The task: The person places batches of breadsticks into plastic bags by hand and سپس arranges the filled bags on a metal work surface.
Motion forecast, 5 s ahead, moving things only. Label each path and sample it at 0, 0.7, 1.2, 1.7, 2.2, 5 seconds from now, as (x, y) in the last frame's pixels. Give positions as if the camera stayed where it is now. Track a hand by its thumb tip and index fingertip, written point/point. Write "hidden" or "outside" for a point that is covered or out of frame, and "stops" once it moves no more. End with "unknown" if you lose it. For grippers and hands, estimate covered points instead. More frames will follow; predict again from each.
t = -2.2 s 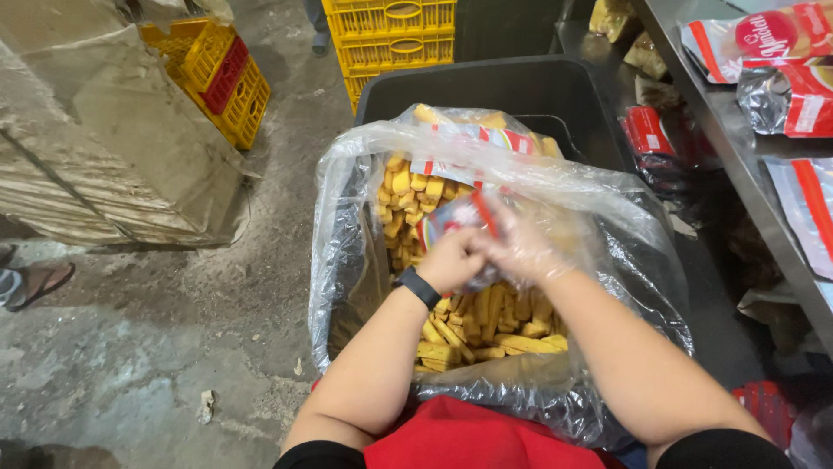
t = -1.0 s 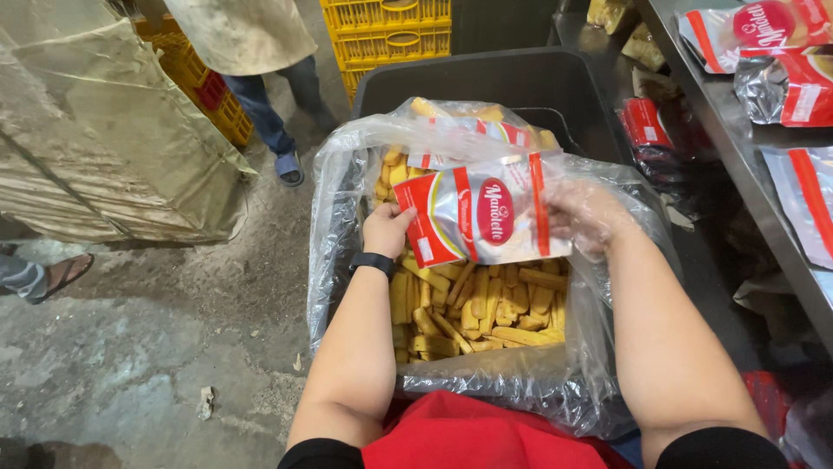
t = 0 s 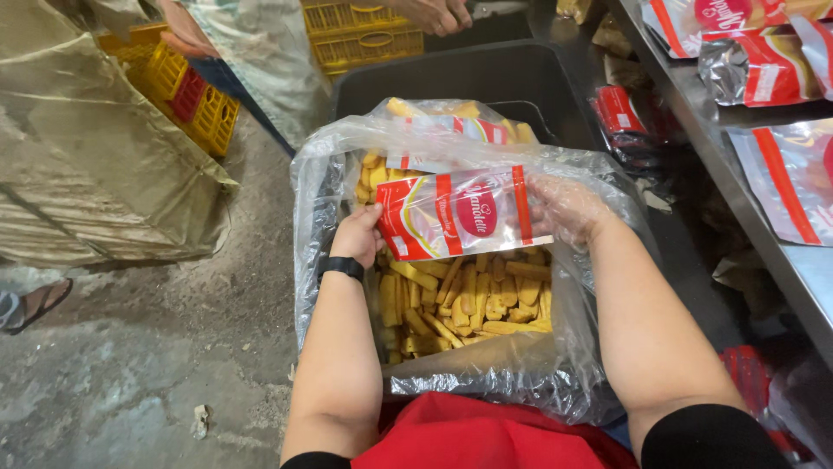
red and clear Manolette bag: (458, 212) (681, 31) (379, 181) (366, 191) (394, 197) (420, 202)
left hand: (378, 205)/(384, 208) (391, 205)/(388, 200) (395, 198)/(387, 176) (377, 180)/(348, 168) (377, 181)/(359, 179) (393, 190)/(394, 190)
right hand: (526, 179)/(510, 185) (695, 49)/(727, 5) (455, 201)/(427, 206) (516, 280)/(512, 260) (470, 295)/(473, 270) (463, 283)/(455, 265)

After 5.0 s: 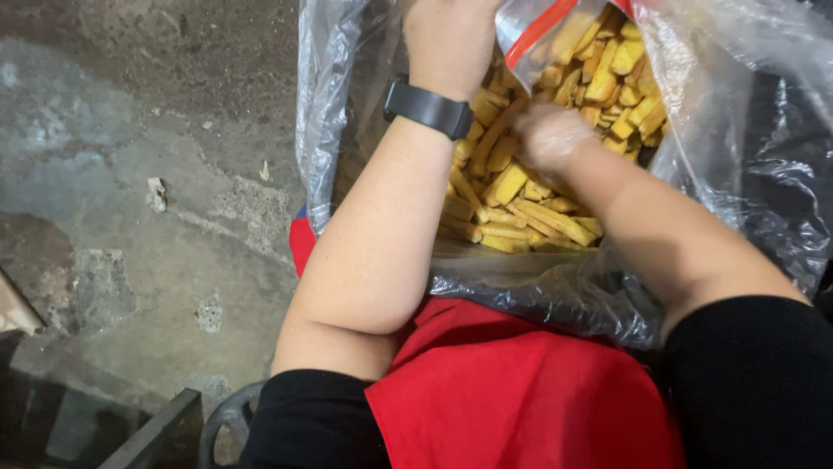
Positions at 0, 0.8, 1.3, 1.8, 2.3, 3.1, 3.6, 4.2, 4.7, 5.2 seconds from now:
red and clear Manolette bag: (540, 26) (545, 13) (545, 12) outside outside outside (476, 4) outside outside outside
left hand: outside outside outside outside outside outside (540, 12)/outside (540, 6)/outside outside outside
right hand: (521, 160)/(516, 132) (582, 138)/(590, 123) (589, 188)/(585, 172) (510, 183)/(513, 180) (527, 158)/(518, 151) outside outside outside outside (602, 3)/outside

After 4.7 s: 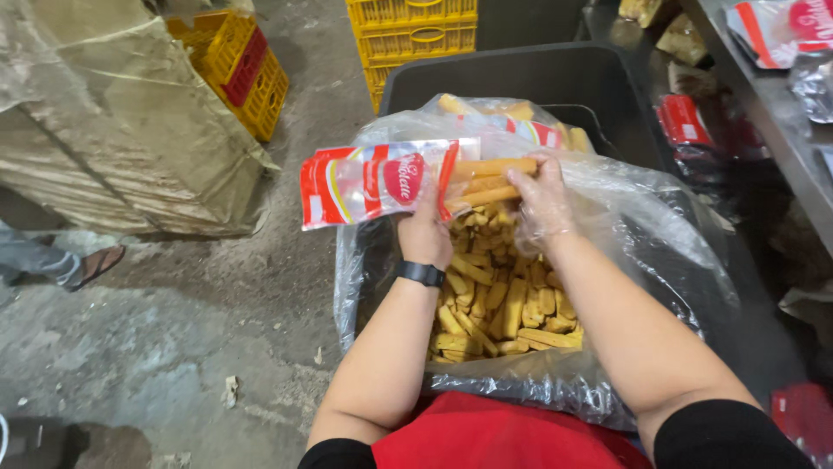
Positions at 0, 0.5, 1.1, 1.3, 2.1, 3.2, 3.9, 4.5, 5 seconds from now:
red and clear Manolette bag: (387, 181) (364, 166) (381, 150) (401, 152) (431, 180) (479, 174) (451, 189) (476, 198) (432, 196)
bunch of breadsticks: (488, 182) (471, 178) (465, 183) (470, 192) (484, 212) (462, 162) (429, 179) (411, 188) (397, 195)
left hand: (432, 187)/(428, 173) (422, 186)/(400, 163) (437, 192)/(439, 188) (451, 200)/(456, 200) (474, 232)/(456, 199) (520, 255)/(517, 248) (437, 194)/(441, 174) (427, 180)/(431, 177) (376, 184)/(387, 181)
right hand: (519, 169)/(531, 156) (490, 189)/(504, 162) (495, 191)/(490, 176) (492, 219)/(492, 188) (487, 234)/(487, 200) (509, 202)/(501, 192) (468, 244)/(469, 212) (491, 235)/(491, 203) (471, 270)/(468, 263)

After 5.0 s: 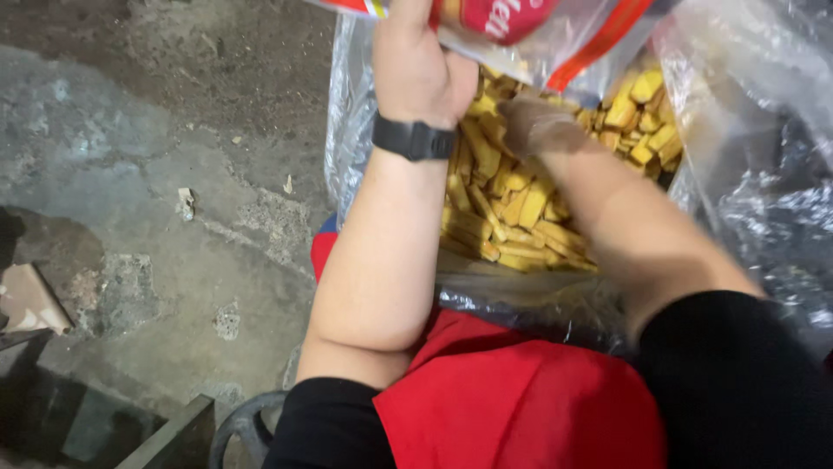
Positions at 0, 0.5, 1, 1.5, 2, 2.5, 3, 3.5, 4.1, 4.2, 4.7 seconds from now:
red and clear Manolette bag: (521, 26) (518, 8) outside outside outside outside outside outside (633, 34) (632, 33) (599, 157)
bunch of breadsticks: (456, 10) outside outside outside outside outside outside outside (596, 5) outside hidden
bunch of breadsticks: hidden hidden hidden hidden (606, 33) (665, 34) (700, 24) (694, 23) (621, 41) (616, 39) hidden
left hand: outside outside outside outside outside outside (530, 13)/outside (546, 25)/outside (579, 71)/(579, 20) (578, 71)/(579, 29) (570, 182)/(601, 98)
right hand: (517, 144)/(511, 130) (503, 164)/(492, 143) (502, 128)/(506, 105) (522, 147)/(529, 128) (632, 85)/(651, 21) (669, 81)/(708, 23) (676, 67)/(732, 19) (712, 76)/(778, 45) outside/(792, 12) outside/(777, 3) (644, 124)/(611, 128)

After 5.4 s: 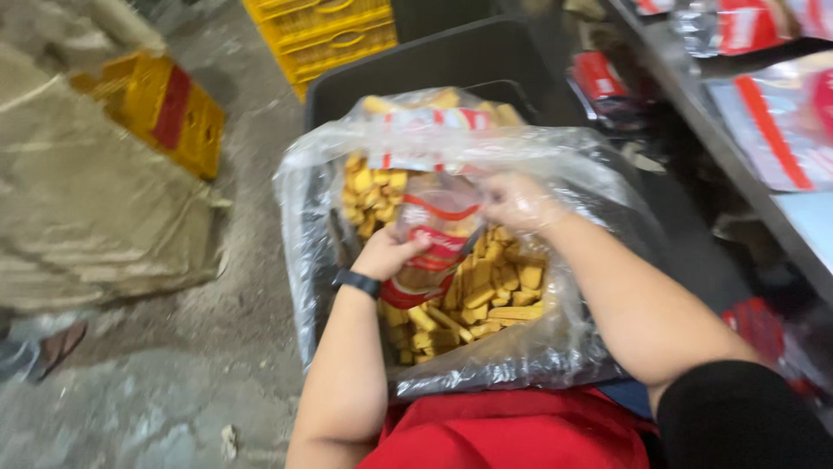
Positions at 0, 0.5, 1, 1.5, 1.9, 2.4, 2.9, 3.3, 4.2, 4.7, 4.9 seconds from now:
red and clear Manolette bag: (433, 237) (410, 245) (420, 250) (428, 256) (435, 269) (438, 268) (436, 266) (430, 256) (412, 251) (414, 255) (493, 80)
left hand: (427, 247)/(427, 238) (386, 214)/(388, 215) (399, 217)/(400, 218) (411, 225)/(413, 221) (422, 232)/(427, 225) (425, 225)/(427, 223) (425, 226)/(423, 229) (421, 227)/(421, 229) (383, 204)/(391, 212) (365, 201)/(367, 198) (375, 206)/(364, 196)
right hand: (480, 215)/(476, 189) (460, 237)/(459, 230) (450, 234)/(454, 231) (451, 237)/(454, 238) (441, 245)/(440, 239) (434, 236)/(439, 235) (432, 235)/(434, 233) (438, 241)/(444, 238) (425, 256)/(427, 258) (431, 214)/(422, 219) (533, 47)/(527, 49)

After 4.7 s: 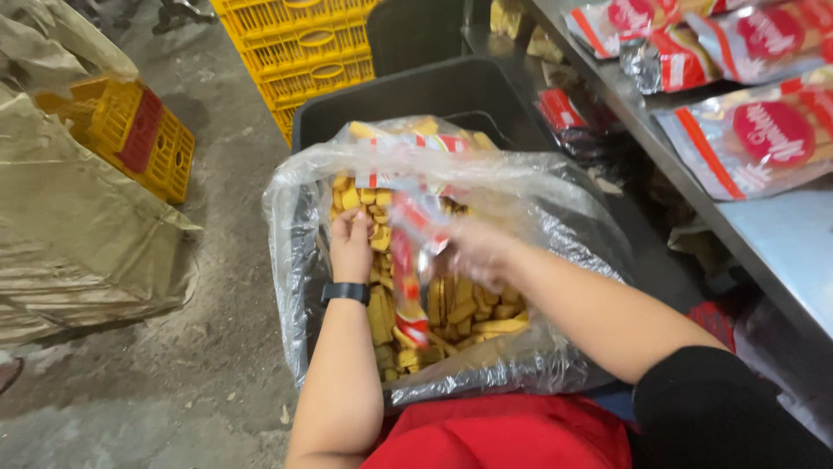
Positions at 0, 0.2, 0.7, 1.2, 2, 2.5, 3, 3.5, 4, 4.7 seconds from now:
red and clear Manolette bag: (414, 261) (488, 107) outside outside (572, 35) (627, 26) (703, 13) stops
filled Manolette breadstick bag: (768, 133) (768, 133) (768, 133) (768, 133) (768, 133) (768, 133) (768, 133) (768, 133) (792, 114) (698, 140)
left hand: (363, 214)/(364, 212) (372, 219)/(361, 210) (386, 223)/(374, 211) (389, 223)/(375, 210) (391, 232)/(379, 217) (394, 232)/(383, 217) (403, 233)/(391, 216) (398, 232)/(387, 216) (408, 238)/(397, 222) (407, 238)/(397, 222)
right hand: (429, 224)/(420, 229) (524, 81)/(517, 83) (582, 120)/(596, 98) (588, 138)/(609, 85) (547, 48)/(557, 37) unknown

